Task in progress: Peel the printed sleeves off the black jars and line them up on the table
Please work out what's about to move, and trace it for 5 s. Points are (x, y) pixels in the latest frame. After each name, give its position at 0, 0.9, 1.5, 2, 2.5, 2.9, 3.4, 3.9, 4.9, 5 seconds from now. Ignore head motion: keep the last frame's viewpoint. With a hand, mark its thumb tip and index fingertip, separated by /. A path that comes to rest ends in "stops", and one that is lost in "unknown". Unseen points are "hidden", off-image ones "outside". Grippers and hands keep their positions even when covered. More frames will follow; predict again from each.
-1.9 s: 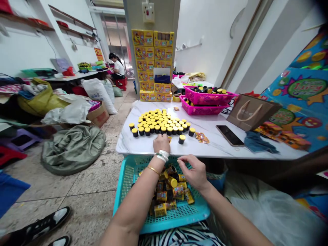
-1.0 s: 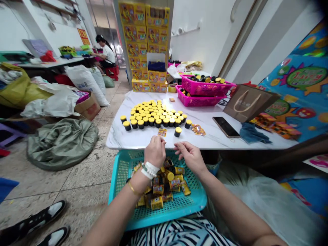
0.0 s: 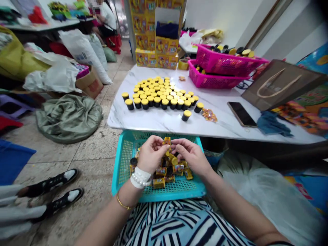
black jar with yellow lid: (187, 115) (187, 115) (187, 115) (185, 116) (171, 142) (175, 141) (171, 146) (170, 145) (170, 151) (172, 151)
yellow printed sleeve: (167, 141) (166, 163) (159, 163) (162, 161) (161, 149) (162, 147) (161, 149) (161, 152) stops
left hand: (170, 146)/(164, 145) (155, 166)/(158, 168) (157, 161)/(157, 163) (159, 163)/(155, 167) (159, 150)/(158, 151) (159, 149)/(159, 150) (160, 149)/(159, 150) (160, 150)/(159, 154) stops
right hand: (174, 145)/(173, 145) (170, 154)/(173, 166) (160, 167)/(164, 172) (184, 117)/(188, 110) (173, 142)/(172, 137) (175, 142)/(175, 137) (169, 148)/(173, 142) (169, 146)/(173, 142) (167, 154)/(172, 148) (167, 156)/(171, 148)

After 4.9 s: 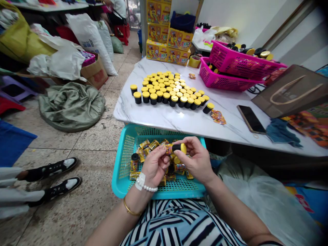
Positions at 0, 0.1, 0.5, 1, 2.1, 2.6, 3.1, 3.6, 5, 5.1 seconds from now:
black jar with yellow lid: (178, 148) (180, 149) (173, 159) (175, 159) (174, 162) (174, 162) (175, 166) (173, 167) hidden hidden
black jar with yellow lid: (208, 108) (208, 108) (208, 108) (208, 108) (208, 108) (208, 108) (208, 108) (208, 108) (212, 105) (201, 115)
yellow printed sleeve: (169, 149) (170, 150) (164, 159) (173, 159) (172, 159) (173, 161) (173, 163) (172, 164) hidden hidden
left hand: (169, 148)/(166, 149) (168, 148)/(166, 149) (171, 163)/(169, 155) (172, 157)/(173, 157) (173, 156)/(173, 162) (170, 154)/(173, 168) (177, 158)/(173, 165) (173, 158)/(173, 170) (175, 146)/(172, 149) (171, 142)/(169, 144)
right hand: (176, 152)/(181, 145) (176, 154)/(180, 146) (177, 164)/(175, 153) (181, 166)/(177, 157) (176, 167)/(176, 158) (175, 170)/(174, 169) (176, 170)/(175, 161) (176, 170)/(176, 167) (207, 108)/(208, 104) (201, 113)/(203, 109)

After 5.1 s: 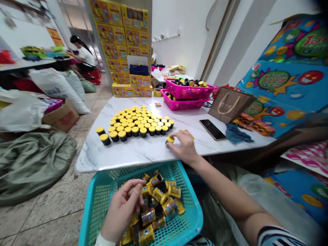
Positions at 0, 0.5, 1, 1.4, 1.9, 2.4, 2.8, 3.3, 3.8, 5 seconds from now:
black jar with yellow lid: (170, 141) (165, 146) stops
yellow printed sleeve: hidden hidden (184, 134) (184, 134) (184, 134) (149, 199) (148, 193) (149, 214) (145, 202) (142, 202)
left hand: (145, 184)/(146, 184) (135, 207)/(132, 193) (130, 212)/(131, 204) (137, 207)/(139, 201) (138, 208)/(140, 203) (149, 196)/(150, 197) (146, 200)/(142, 192) (148, 207)/(147, 207) (147, 206)/(147, 209) (145, 208)/(144, 217)
right hand: (170, 140)/(170, 136) (166, 151)/(166, 140) (186, 135)/(185, 136) (186, 132)/(186, 134) (186, 131)/(186, 134) (154, 197)/(147, 189) (146, 201)/(149, 203) (149, 204)/(147, 193) (148, 203)/(151, 194) (147, 204)/(148, 199)

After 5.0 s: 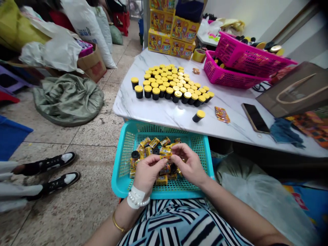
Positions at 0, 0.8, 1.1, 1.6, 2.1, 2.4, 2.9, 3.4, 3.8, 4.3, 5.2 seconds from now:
black jar with yellow lid: (198, 116) (198, 116) (199, 115) (179, 142) (179, 147) (176, 146) (180, 143) (179, 147) (175, 150) (178, 154) (165, 149)
yellow printed sleeve: (166, 154) (168, 155) (169, 154) (166, 145) (168, 147) (166, 146) (167, 145) (167, 146) (164, 150) (168, 151) (164, 149)
left hand: (170, 159)/(166, 164) (171, 159)/(167, 161) (166, 152)/(164, 157) (165, 145)/(164, 146) (166, 144)/(164, 147) (165, 145)/(163, 148) (164, 143)/(163, 146) (164, 144)/(163, 147) (163, 148)/(159, 150) (163, 154)/(159, 147) (175, 154)/(172, 148)
right hand: (171, 157)/(171, 153) (174, 152)/(172, 150) (200, 115)/(201, 106) (181, 147)/(179, 137) (182, 152)/(179, 142) (179, 151)/(177, 141) (182, 147)/(179, 139) (177, 151)/(177, 144) (173, 157)/(176, 148) (180, 166)/(182, 151) (170, 159)/(170, 149)

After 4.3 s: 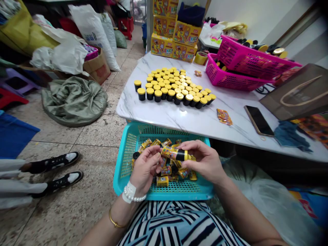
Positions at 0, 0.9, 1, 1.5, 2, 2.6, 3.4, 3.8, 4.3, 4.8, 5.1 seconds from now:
black jar with yellow lid: (179, 155) (167, 151) (168, 152) (159, 155) (159, 158) (174, 154) (176, 159) (174, 152) hidden hidden hidden
yellow printed sleeve: (169, 152) (165, 151) (166, 152) (156, 155) (155, 157) (172, 154) (174, 158) (172, 151) hidden hidden hidden
yellow printed sleeve: hidden hidden hidden hidden hidden hidden hidden hidden (207, 116) (186, 110) (184, 109)
flat yellow printed sleeves: hidden hidden hidden hidden hidden hidden hidden hidden (208, 117) (186, 117) (182, 114)
left hand: (164, 155)/(161, 148) (176, 156)/(173, 150) (174, 153)/(172, 147) (167, 157)/(163, 149) (165, 161)/(163, 151) (173, 150)/(170, 154) (173, 150)/(171, 164) (178, 148)/(171, 155) (193, 124)/(187, 130) (184, 113)/(184, 110) (183, 107)/(178, 109)
right hand: (180, 167)/(183, 152) (171, 160)/(171, 150) (171, 160)/(171, 148) (165, 159)/(161, 151) (163, 162)/(163, 153) (181, 158)/(175, 146) (175, 163)/(175, 159) (212, 120)/(210, 114) (208, 119)/(205, 115) (188, 110)/(187, 115) (191, 108)/(187, 111)

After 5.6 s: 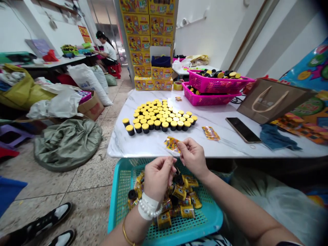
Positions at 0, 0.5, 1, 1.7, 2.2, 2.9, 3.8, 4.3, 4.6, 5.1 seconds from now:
black jar with yellow lid: (187, 126) (187, 126) (187, 126) (185, 125) (185, 130) (172, 154) (170, 171) (167, 181) (167, 178) (167, 181)
yellow printed sleeve: (174, 144) (169, 161) (171, 166) (163, 165) (159, 154) (162, 157) (163, 170) (164, 175) (164, 176) (164, 180)
left hand: (174, 154)/(175, 161) (167, 162)/(164, 167) (165, 172)/(169, 171) (163, 165)/(162, 168) (159, 155)/(158, 157) (162, 157)/(161, 157) (169, 169)/(169, 167) (163, 169)/(169, 175) (164, 176)/(167, 182) (172, 176)/(173, 187)
right hand: (177, 142)/(180, 149) (170, 162)/(173, 166) (173, 163)/(177, 175) (180, 133)/(182, 130) (183, 133)/(185, 125) (175, 156)/(172, 151) (169, 183)/(173, 169) (173, 195)/(164, 176) (171, 187)/(170, 179) (173, 184)/(172, 179)

